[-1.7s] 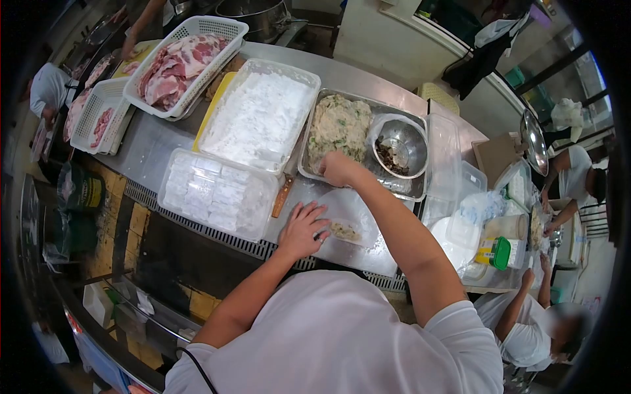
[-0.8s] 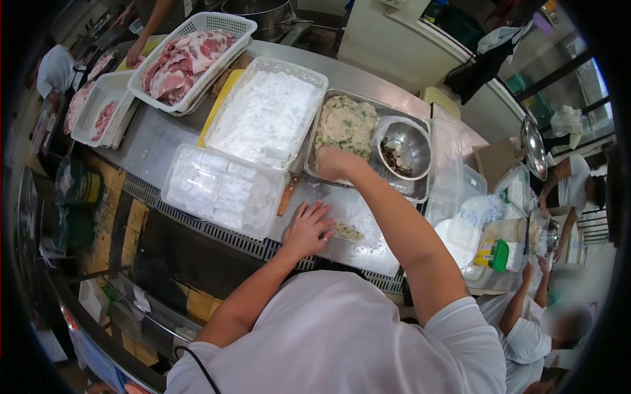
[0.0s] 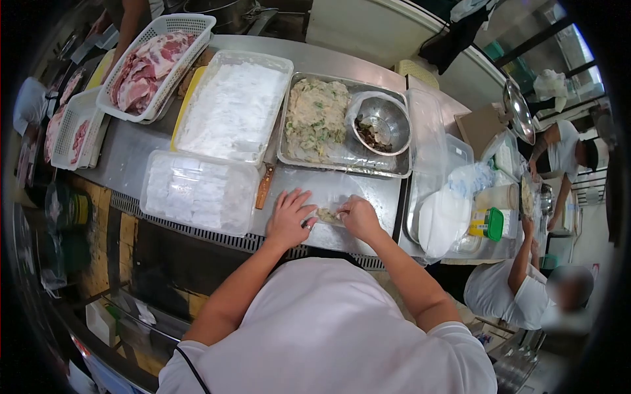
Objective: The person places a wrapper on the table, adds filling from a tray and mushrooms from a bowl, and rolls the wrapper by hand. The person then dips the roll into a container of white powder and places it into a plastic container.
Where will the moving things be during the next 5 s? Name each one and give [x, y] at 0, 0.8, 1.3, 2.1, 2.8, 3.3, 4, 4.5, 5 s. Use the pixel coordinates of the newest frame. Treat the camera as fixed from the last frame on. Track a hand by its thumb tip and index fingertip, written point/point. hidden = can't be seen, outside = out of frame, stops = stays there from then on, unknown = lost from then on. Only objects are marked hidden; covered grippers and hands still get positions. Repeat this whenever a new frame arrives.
dark mushroom slice: hidden hidden hidden hidden [351, 182] [329, 216] [330, 217] [332, 216] hidden
right hand: [344, 215]/[339, 212] [349, 218]/[345, 215] [355, 216]/[349, 209] [360, 128]/[365, 126] [355, 184]/[352, 179] [338, 222]/[338, 217] [353, 221]/[356, 226] [349, 228]/[351, 228] [343, 228]/[345, 222]

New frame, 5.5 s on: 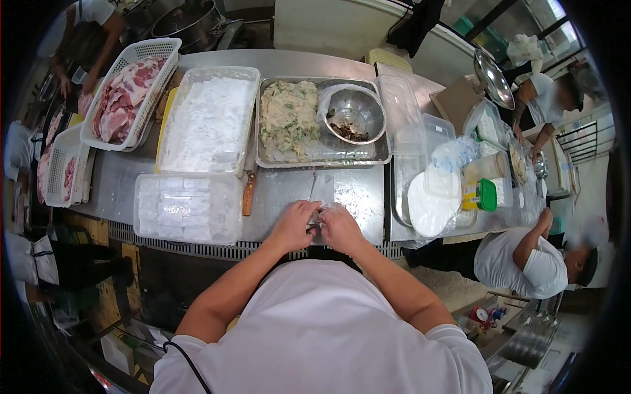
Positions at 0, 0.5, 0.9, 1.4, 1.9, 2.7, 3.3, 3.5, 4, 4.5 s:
thin translucent round wrapper: [320, 202] [320, 224] [323, 229] [324, 225] [321, 223] [325, 219] [322, 220] [323, 221] stops
left hand: [313, 229]/[317, 203] [309, 251]/[318, 227] [316, 241]/[321, 231] [318, 223]/[318, 219] [314, 226]/[317, 219] [318, 230]/[323, 215] [318, 229]/[321, 216] [317, 230]/[321, 216] stops
right hand: [325, 226]/[322, 219] [329, 248]/[327, 228] [329, 245]/[328, 233] [327, 236]/[328, 227] [328, 230]/[329, 224] [322, 176]/[329, 163] [273, 181]/[266, 164] [292, 176]/[277, 163] [339, 217]/[317, 207] [328, 209]/[322, 196]

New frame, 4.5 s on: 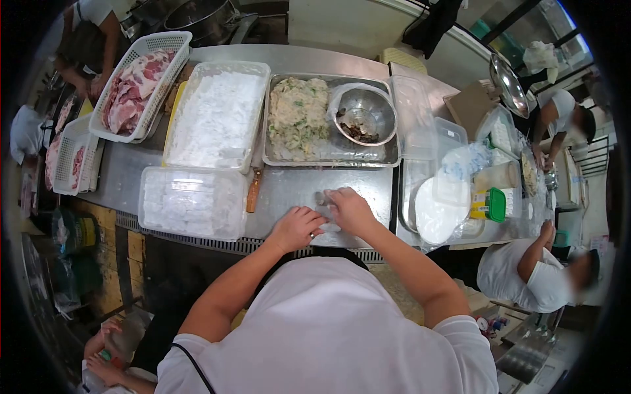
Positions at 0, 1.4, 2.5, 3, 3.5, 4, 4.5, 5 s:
thin translucent round wrapper: [329, 226] [325, 223] [318, 197] hidden hidden hidden hidden hidden
left hand: [321, 232]/[326, 222] [321, 228]/[328, 215] [302, 212]/[298, 196] [303, 213]/[297, 198] [303, 213]/[298, 199] [308, 221]/[305, 207] [327, 231]/[333, 217] [328, 228]/[332, 213]
right hand: [333, 211]/[327, 196] [332, 231]/[330, 220] [320, 206]/[320, 190] [232, 133]/[230, 123] [232, 140]/[230, 139] [283, 179]/[286, 171] [424, 229]/[428, 224] [425, 227]/[432, 218]

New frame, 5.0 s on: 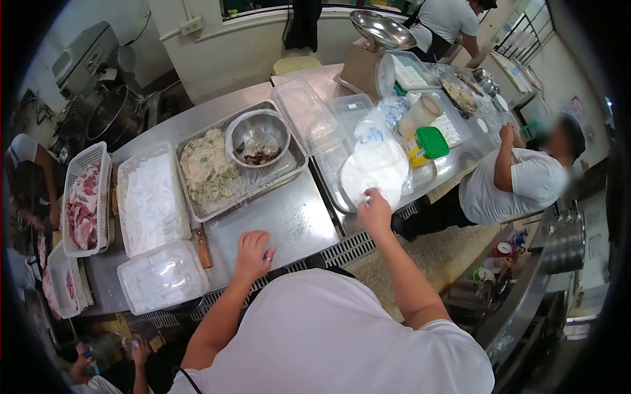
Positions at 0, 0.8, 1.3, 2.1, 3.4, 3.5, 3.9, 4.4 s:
thin translucent round wrapper: [373, 181] [368, 187] [278, 216] [266, 222] stops
portion of minced filling: hidden hidden hidden hidden hidden hidden [203, 204] [259, 241]
left hand: [273, 250]/[268, 235] [272, 251]/[266, 235] [264, 249]/[269, 237] [259, 248]/[258, 242] [254, 249]/[254, 242] stops
right hand: [363, 203]/[366, 192] [348, 212]/[348, 208] [285, 249]/[281, 241] [283, 257]/[278, 240] [209, 207]/[212, 204] [208, 210]/[209, 207] [204, 209]/[203, 212] [268, 242]/[261, 237]

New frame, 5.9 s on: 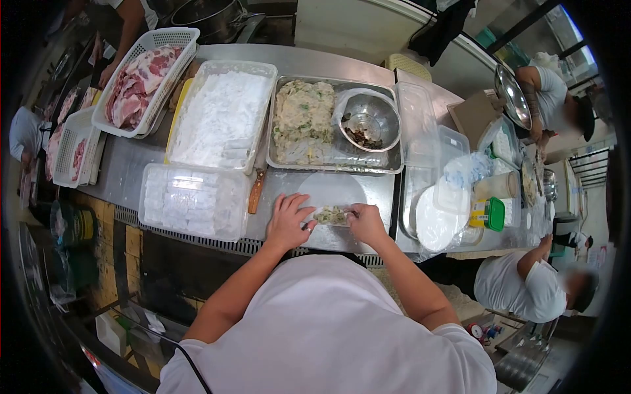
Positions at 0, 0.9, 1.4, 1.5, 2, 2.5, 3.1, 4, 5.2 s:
right hand: [350, 217]/[346, 212] [348, 217]/[345, 212] [355, 214]/[353, 214] [355, 211]/[352, 210] [341, 203]/[337, 200] [363, 192]/[354, 183] [338, 136]/[335, 131] [349, 113]/[350, 117] [335, 219]/[335, 214]

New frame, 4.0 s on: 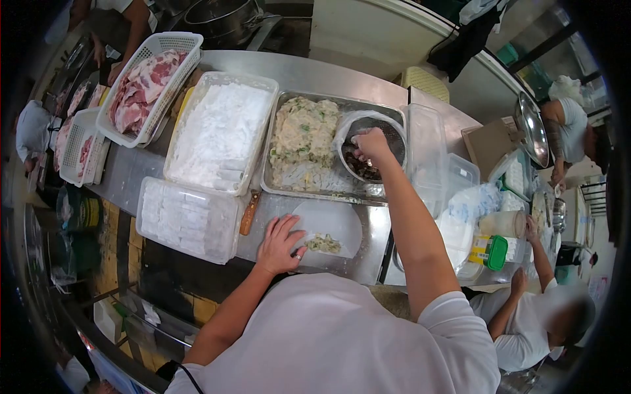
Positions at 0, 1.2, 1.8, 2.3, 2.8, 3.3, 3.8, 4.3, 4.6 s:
thin translucent round wrapper: [326, 229] [326, 229] [326, 229] [329, 233] [331, 233] [335, 237] [329, 241] [325, 262] [328, 266]
left hand: [303, 249]/[302, 234] [301, 250]/[302, 235] [297, 230]/[294, 217] [298, 233]/[292, 223] [310, 254]/[301, 252] [328, 258]/[330, 254] [320, 257]/[325, 238] [313, 283]/[327, 259] [316, 280]/[326, 269]
right hand: [353, 137]/[354, 141] [325, 249]/[326, 243] [351, 239]/[360, 237] [344, 257]/[346, 253] [346, 259]/[348, 260] [339, 259]/[342, 257] [334, 261]/[332, 256] [335, 282]/[337, 262] [331, 282]/[332, 269]

